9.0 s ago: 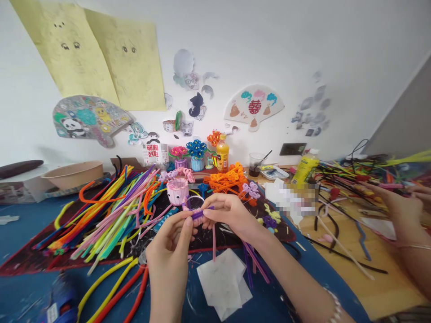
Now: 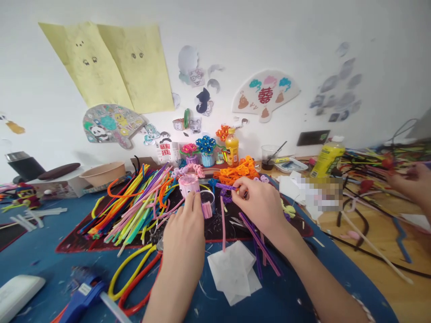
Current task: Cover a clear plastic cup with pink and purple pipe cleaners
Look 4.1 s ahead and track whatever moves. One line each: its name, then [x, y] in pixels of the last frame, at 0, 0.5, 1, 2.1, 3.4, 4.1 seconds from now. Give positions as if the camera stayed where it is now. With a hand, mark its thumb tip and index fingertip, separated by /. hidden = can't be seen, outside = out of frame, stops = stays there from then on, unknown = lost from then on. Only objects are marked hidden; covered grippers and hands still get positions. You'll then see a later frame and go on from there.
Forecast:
clear plastic cup with pink and purple pipe cleaners: [205, 205] [197, 190] [200, 188] [211, 196] [213, 215] [212, 219]
folded purple pipe cleaner: [226, 188] [223, 195] [218, 197] [215, 199] [218, 214] [219, 218]
left hand: [188, 223]/[199, 198] [194, 201]/[196, 200] [198, 202]/[199, 198] [207, 206]/[213, 203] [205, 206]/[211, 206] [204, 205]/[207, 203]
right hand: [236, 191]/[235, 191] [231, 198]/[232, 202] [228, 200]/[227, 203] [219, 202]/[219, 199] [211, 208]/[213, 204] [208, 208]/[215, 212]

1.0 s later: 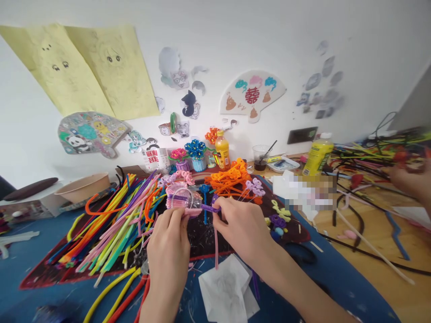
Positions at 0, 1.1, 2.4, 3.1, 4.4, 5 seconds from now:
clear plastic cup with pink and purple pipe cleaners: [184, 203] [197, 211] [200, 234] [199, 239] stops
folded purple pipe cleaner: [207, 208] [204, 211] [208, 229] [209, 233] [206, 232] [203, 231]
left hand: [184, 217]/[186, 212] [195, 220]/[201, 217] [191, 222]/[199, 220] [190, 220]/[195, 217] [187, 221]/[190, 217] [186, 219]/[189, 216]
right hand: [219, 211]/[217, 214] [209, 214]/[208, 211] [197, 225]/[201, 218] [194, 224]/[205, 227] [195, 231]/[199, 219] [198, 263]/[206, 230]

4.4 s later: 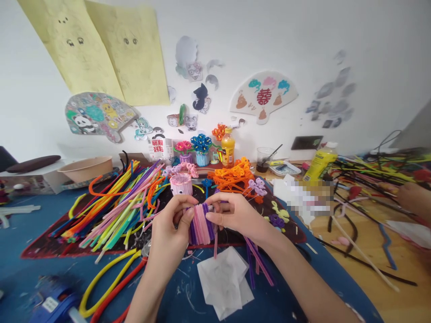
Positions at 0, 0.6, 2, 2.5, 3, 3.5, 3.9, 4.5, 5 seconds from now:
clear plastic cup with pink and purple pipe cleaners: [202, 224] [200, 226] [191, 230] [194, 229] [188, 219] [186, 212] [184, 208] stops
folded purple pipe cleaner: [209, 222] [206, 221] [201, 226] [203, 226] [198, 211] [195, 208] stops
short pink pipe cleaner: hidden hidden hidden hidden hidden hidden hidden [237, 215] [235, 230]
short pale pink pipe cleaner: [216, 239] [216, 239] [216, 239] [216, 239] [216, 239] [216, 239] [212, 219] [214, 216] [214, 237]
left hand: [193, 208]/[196, 206] [192, 207]/[194, 205] [191, 208]/[191, 205] [193, 209]/[193, 205] [183, 204]/[184, 201] [187, 208]/[189, 203] [216, 232]/[212, 236] [216, 229]/[215, 233] [228, 224]/[226, 234]
right hand: [202, 218]/[204, 209] [202, 248]/[209, 220] [196, 258]/[204, 225] [194, 254]/[203, 229] [217, 210]/[210, 197] [216, 215]/[223, 221] [216, 216]/[214, 220] [234, 225]/[237, 224] [216, 208]/[224, 210]

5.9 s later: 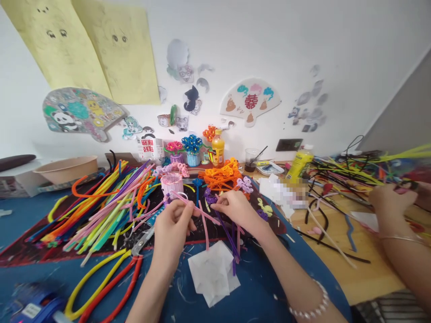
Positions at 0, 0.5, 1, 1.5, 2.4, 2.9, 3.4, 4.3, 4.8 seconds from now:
short pink pipe cleaner: [201, 212] [179, 201] [199, 202] [206, 206] [204, 202] [203, 203] [202, 202] [195, 207] [195, 212]
left hand: [199, 205]/[197, 215] [191, 201]/[191, 203] [199, 206]/[200, 227] [208, 214]/[204, 233] [200, 216]/[202, 205] [196, 217]/[198, 206] [192, 217]/[196, 207] [192, 207]/[191, 209] [193, 212]/[195, 215]
right hand: [209, 205]/[215, 209] [201, 200]/[199, 200] [203, 199]/[196, 205] [206, 200]/[194, 206] [204, 189]/[200, 199] [205, 189]/[203, 201] [205, 188]/[207, 202] [197, 211]/[199, 222] [195, 213]/[195, 220]

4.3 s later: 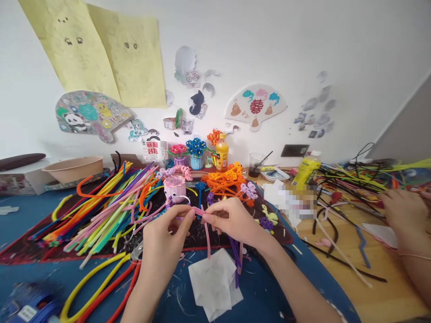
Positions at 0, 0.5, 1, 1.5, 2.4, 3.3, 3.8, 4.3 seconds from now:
short pink pipe cleaner: [199, 212] [199, 217] [196, 216] [198, 219] [200, 210] [186, 217] stops
left hand: [195, 212]/[194, 214] [196, 218]/[198, 221] [194, 220]/[195, 229] [200, 218]/[198, 222] [200, 217]/[200, 212] [181, 216]/[181, 222] [181, 218]/[182, 225] [181, 220]/[182, 227]
right hand: [200, 217]/[202, 228] [198, 218]/[198, 226] [197, 218]/[196, 229] [198, 222]/[197, 230] [198, 213]/[199, 213] [198, 220]/[197, 220] stops

